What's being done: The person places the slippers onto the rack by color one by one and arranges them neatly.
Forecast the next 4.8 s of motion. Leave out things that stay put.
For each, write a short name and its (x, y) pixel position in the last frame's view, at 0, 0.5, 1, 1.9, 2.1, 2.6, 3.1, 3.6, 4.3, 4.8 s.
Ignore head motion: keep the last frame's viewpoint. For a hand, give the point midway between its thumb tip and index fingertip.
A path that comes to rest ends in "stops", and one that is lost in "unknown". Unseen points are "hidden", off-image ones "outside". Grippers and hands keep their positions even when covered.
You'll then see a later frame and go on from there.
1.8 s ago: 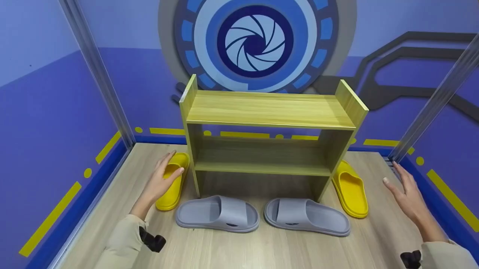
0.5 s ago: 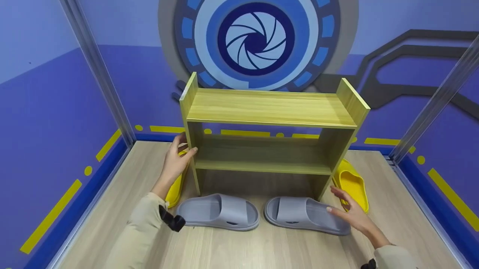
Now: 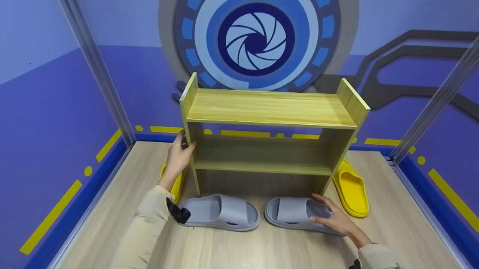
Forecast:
gray slipper: (307, 214) (307, 214) (307, 216) (308, 218) (308, 218) (311, 215) (314, 210) (319, 200) (325, 180) (330, 159)
right hand: (314, 208) (307, 214) (307, 215) (309, 214) (309, 214) (312, 211) (315, 205) (320, 197) (329, 180) (339, 160)

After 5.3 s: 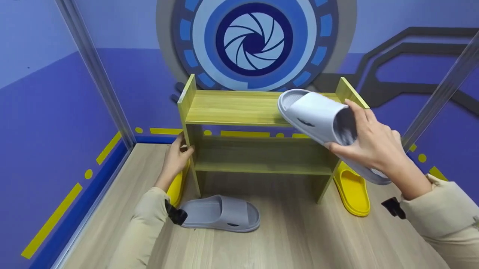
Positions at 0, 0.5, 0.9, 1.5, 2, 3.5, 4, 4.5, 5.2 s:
gray slipper: (329, 130) (322, 123) (318, 117) (307, 108) (298, 102) stops
right hand: (338, 125) (325, 109) (320, 102) (306, 96) (300, 90) (344, 79) (364, 104) (351, 143) (341, 156)

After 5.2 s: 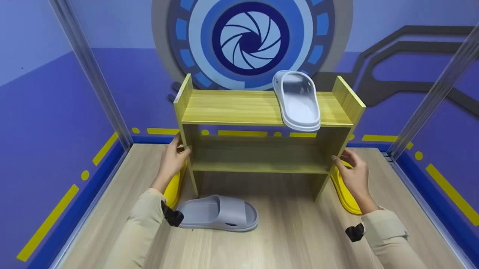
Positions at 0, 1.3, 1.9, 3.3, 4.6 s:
gray slipper: (217, 214) (217, 214) (217, 214) (224, 215) (231, 192)
left hand: (192, 141) (215, 212) (212, 215) (215, 215) (223, 193)

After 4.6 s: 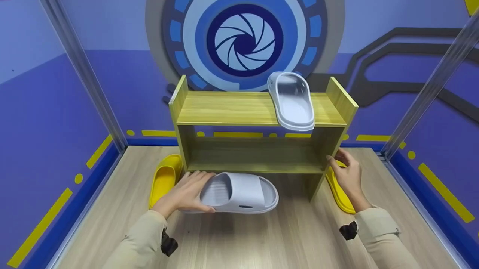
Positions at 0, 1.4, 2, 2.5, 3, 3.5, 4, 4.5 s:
gray slipper: (227, 194) (227, 163) (221, 141) (220, 122) (222, 114) (226, 110) stops
left hand: (219, 194) (217, 165) (209, 143) (208, 130) (213, 120) (220, 117) (223, 114) (213, 120)

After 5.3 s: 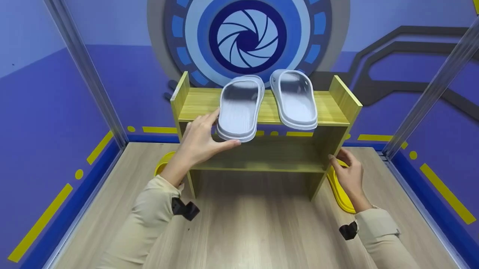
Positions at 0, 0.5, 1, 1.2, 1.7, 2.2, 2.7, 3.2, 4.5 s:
gray slipper: (240, 108) (245, 103) (245, 100) stops
left hand: (234, 127) (243, 122) (245, 120) (245, 119) (244, 120) (228, 131) (218, 147) (208, 166) (169, 187)

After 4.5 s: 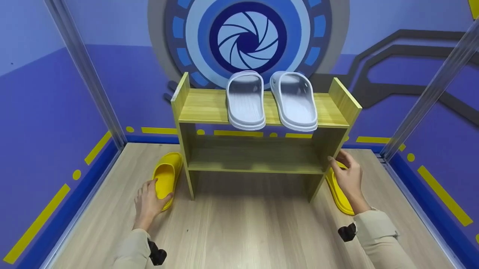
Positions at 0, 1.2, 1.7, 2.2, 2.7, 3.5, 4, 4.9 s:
yellow slipper: (165, 181) (166, 178) (166, 176) (160, 173) (155, 170) (144, 180) (139, 196) (173, 201)
left hand: (167, 188) (166, 191) (164, 191) (158, 188) (152, 183) (138, 190) (130, 205) (158, 204)

